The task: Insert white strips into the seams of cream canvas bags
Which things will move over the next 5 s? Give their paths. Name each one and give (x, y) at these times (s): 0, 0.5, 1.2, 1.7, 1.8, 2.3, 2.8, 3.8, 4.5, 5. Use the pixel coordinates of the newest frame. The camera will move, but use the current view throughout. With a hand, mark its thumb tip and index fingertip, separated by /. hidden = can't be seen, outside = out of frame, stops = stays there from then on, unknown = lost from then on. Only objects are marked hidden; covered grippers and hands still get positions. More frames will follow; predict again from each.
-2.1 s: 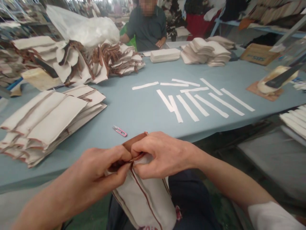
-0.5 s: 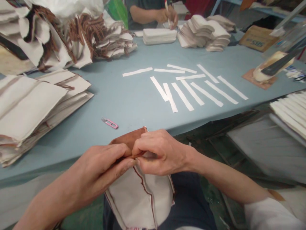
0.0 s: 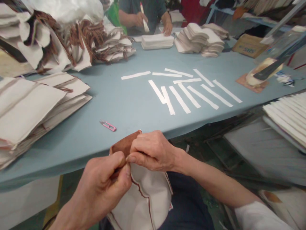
cream canvas bag with brown lining: (142, 187) (150, 191) (148, 191) (140, 190) (141, 201) (138, 182) (142, 182) (131, 193) (124, 204) (110, 218)
left hand: (122, 163)/(120, 185) (140, 171)/(133, 200) (124, 193)/(107, 222) unknown
right hand: (126, 161)/(135, 161) (138, 173)/(145, 162) (133, 154)/(146, 154) (131, 228)/(144, 183) (119, 213)/(139, 187) (142, 130)/(156, 138) (137, 133)/(146, 139) (123, 166)/(132, 162) (100, 174)/(113, 170) (85, 203)/(85, 195)

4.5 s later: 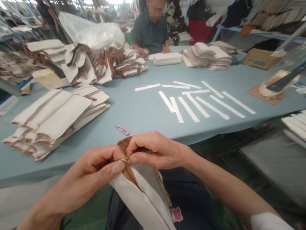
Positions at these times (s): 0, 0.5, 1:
cream canvas bag with brown lining: (142, 188) (131, 197) (136, 198)
left hand: (128, 161)/(124, 180) (108, 183)/(114, 196) (128, 169)/(123, 190)
right hand: (125, 162)/(132, 162) (117, 179)/(115, 175) (122, 168)/(132, 176)

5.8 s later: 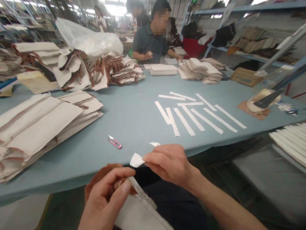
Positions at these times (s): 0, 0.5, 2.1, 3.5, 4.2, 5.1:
cream canvas bag with brown lining: (134, 208) (141, 213) hidden outside outside (112, 208)
white strip: (143, 155) (147, 176) (145, 160) (115, 196) (125, 201) (127, 192)
left hand: (134, 178)/(131, 181) (137, 173)/(131, 190) unknown
right hand: (146, 161)/(143, 162) (146, 183)/(144, 168) (144, 152)/(145, 160) (94, 229)/(116, 200) (122, 196)/(129, 204) (109, 196)/(120, 199)

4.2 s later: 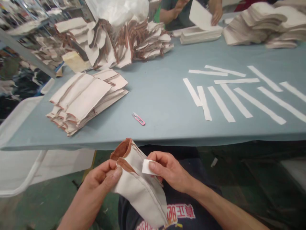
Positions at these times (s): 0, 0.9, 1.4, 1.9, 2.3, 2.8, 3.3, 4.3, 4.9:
cream canvas bag with brown lining: (139, 185) (139, 169) (142, 167) (144, 165) (149, 166) (148, 166) (145, 167) (144, 162) (145, 168)
white strip: (149, 167) (153, 161) (154, 153) (155, 152) (157, 154) (157, 152) (154, 154) (148, 175) (160, 181)
left hand: (122, 167)/(122, 173) (132, 155)/(143, 155) (137, 151)/(145, 155) (138, 151)/(144, 154) (138, 150)/(142, 159) unknown
right hand: (147, 163)/(152, 170) (138, 160)/(147, 165) (139, 151)/(147, 153) (138, 148)/(147, 153) (133, 153)/(149, 155) (133, 149)/(148, 153) (138, 150)/(145, 153) (140, 167)/(143, 170) (136, 175)/(153, 171)

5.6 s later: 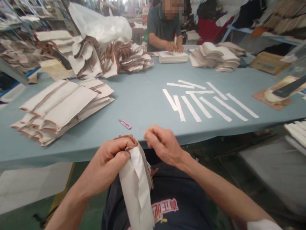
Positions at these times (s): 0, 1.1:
cream canvas bag with brown lining: (134, 185) (145, 174)
white strip: (142, 182) (146, 175)
left hand: (130, 152)/(129, 166) (131, 153)/(137, 154)
right hand: (142, 137)/(146, 144) (139, 155)/(146, 153)

